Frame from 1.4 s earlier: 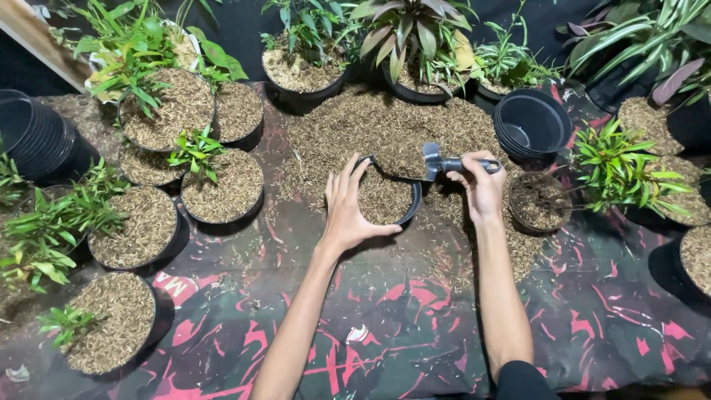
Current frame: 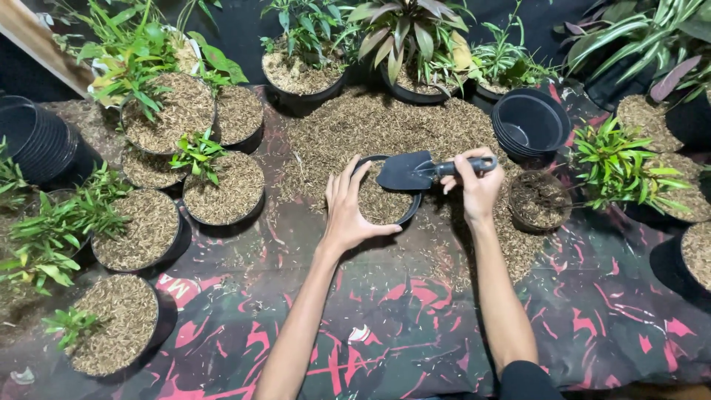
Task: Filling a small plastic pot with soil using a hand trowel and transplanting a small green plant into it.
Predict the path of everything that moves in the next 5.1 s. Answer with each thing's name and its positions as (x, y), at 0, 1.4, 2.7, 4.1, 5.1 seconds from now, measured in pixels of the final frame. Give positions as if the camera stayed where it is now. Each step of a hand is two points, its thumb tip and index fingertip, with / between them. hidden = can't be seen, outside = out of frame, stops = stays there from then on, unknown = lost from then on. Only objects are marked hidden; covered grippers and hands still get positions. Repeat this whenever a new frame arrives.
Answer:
black hand trowel: (433, 170) (458, 153) (443, 155) (452, 161) (452, 161)
left hand: (401, 232)/(371, 162) (401, 233)/(371, 163) (401, 232)/(369, 161) (402, 233)/(373, 164) (384, 200)/(373, 164)
right hand: (458, 157)/(459, 159) (483, 147)/(487, 147) (469, 151)/(469, 152) (500, 156)/(520, 140) (380, 201)/(379, 195)

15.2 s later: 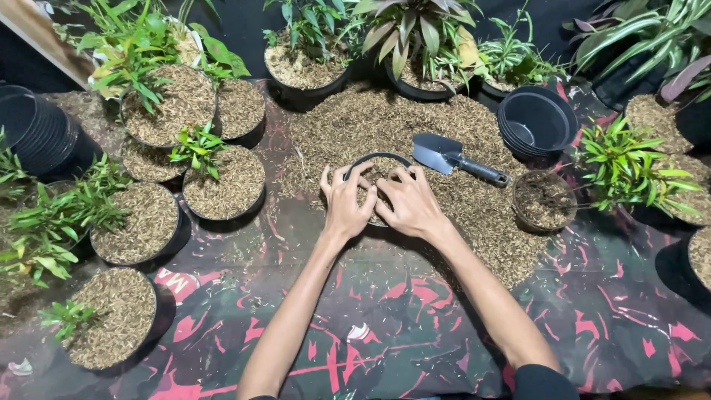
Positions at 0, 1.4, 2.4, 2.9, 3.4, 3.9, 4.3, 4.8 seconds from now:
small green plant with root ball: (613, 171) (613, 171) (619, 171) (600, 160) (584, 161) (579, 161) (583, 154) (578, 139)
left hand: (374, 189)/(374, 166) (374, 190)/(374, 168) (374, 191)/(376, 173) (377, 191)/(380, 166) (371, 188)/(370, 167) (378, 190)/(379, 180) (384, 191)/(388, 186) (424, 200)/(437, 191)
right hand: (374, 200)/(384, 198) (375, 201)/(386, 197) (519, 184)/(523, 182) (515, 202)/(518, 206) (526, 197)/(531, 189) (527, 196)/(533, 196) (532, 195)/(534, 195) (535, 185)/(537, 186)

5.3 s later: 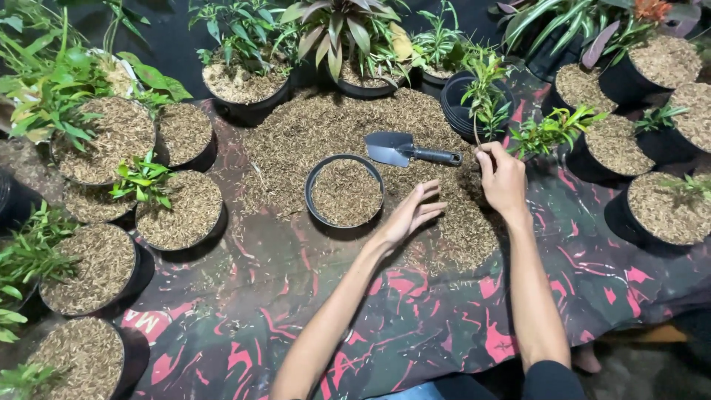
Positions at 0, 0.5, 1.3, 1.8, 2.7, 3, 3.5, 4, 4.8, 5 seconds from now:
black hand trowel: (409, 151) (409, 151) (409, 151) (409, 151) (403, 149) (414, 152) (436, 197) (391, 179) (390, 173) (402, 186)
small green plant with root ball: (481, 98) (465, 103) (386, 109) (332, 140) (324, 144) (321, 142) (328, 145) (333, 147) (328, 147) (324, 148)
left hand: (421, 185)/(438, 181) (416, 170)/(433, 167) (313, 157)/(344, 149) (312, 177)/(316, 162) (344, 186)/(342, 182) stops
right hand: (478, 152)/(476, 150) (451, 158)/(449, 155) (368, 157)/(367, 153) (345, 182)/(344, 178) (414, 162)/(410, 149) (422, 167)/(424, 152) (449, 204)/(444, 199) (397, 186)/(393, 178) (409, 175)/(402, 169) (419, 190)/(412, 181)

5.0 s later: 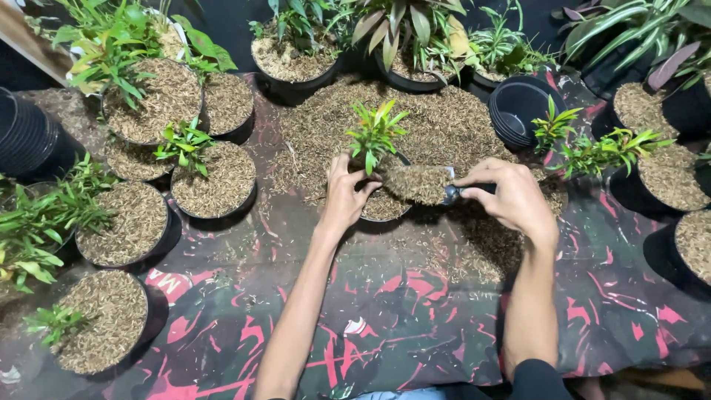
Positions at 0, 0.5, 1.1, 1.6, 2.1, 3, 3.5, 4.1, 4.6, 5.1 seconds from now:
black hand trowel: (444, 189) (435, 211) (420, 165) (455, 133) (439, 132) (460, 154) (464, 170) (450, 155) (465, 160) (458, 163)
small green plant with root ball: (374, 139) (381, 131) (388, 139) (392, 136) (391, 134) (386, 130) (382, 128) (390, 130) (384, 124) (387, 130)
right hand: (461, 196)/(456, 185) (454, 214)/(444, 208) (439, 175)/(427, 155) (443, 155)/(446, 141) (396, 155)/(412, 136) (408, 167)/(417, 159) (410, 176)/(414, 174) (396, 154)/(401, 150) (407, 177)/(415, 179) (405, 159)/(409, 162)

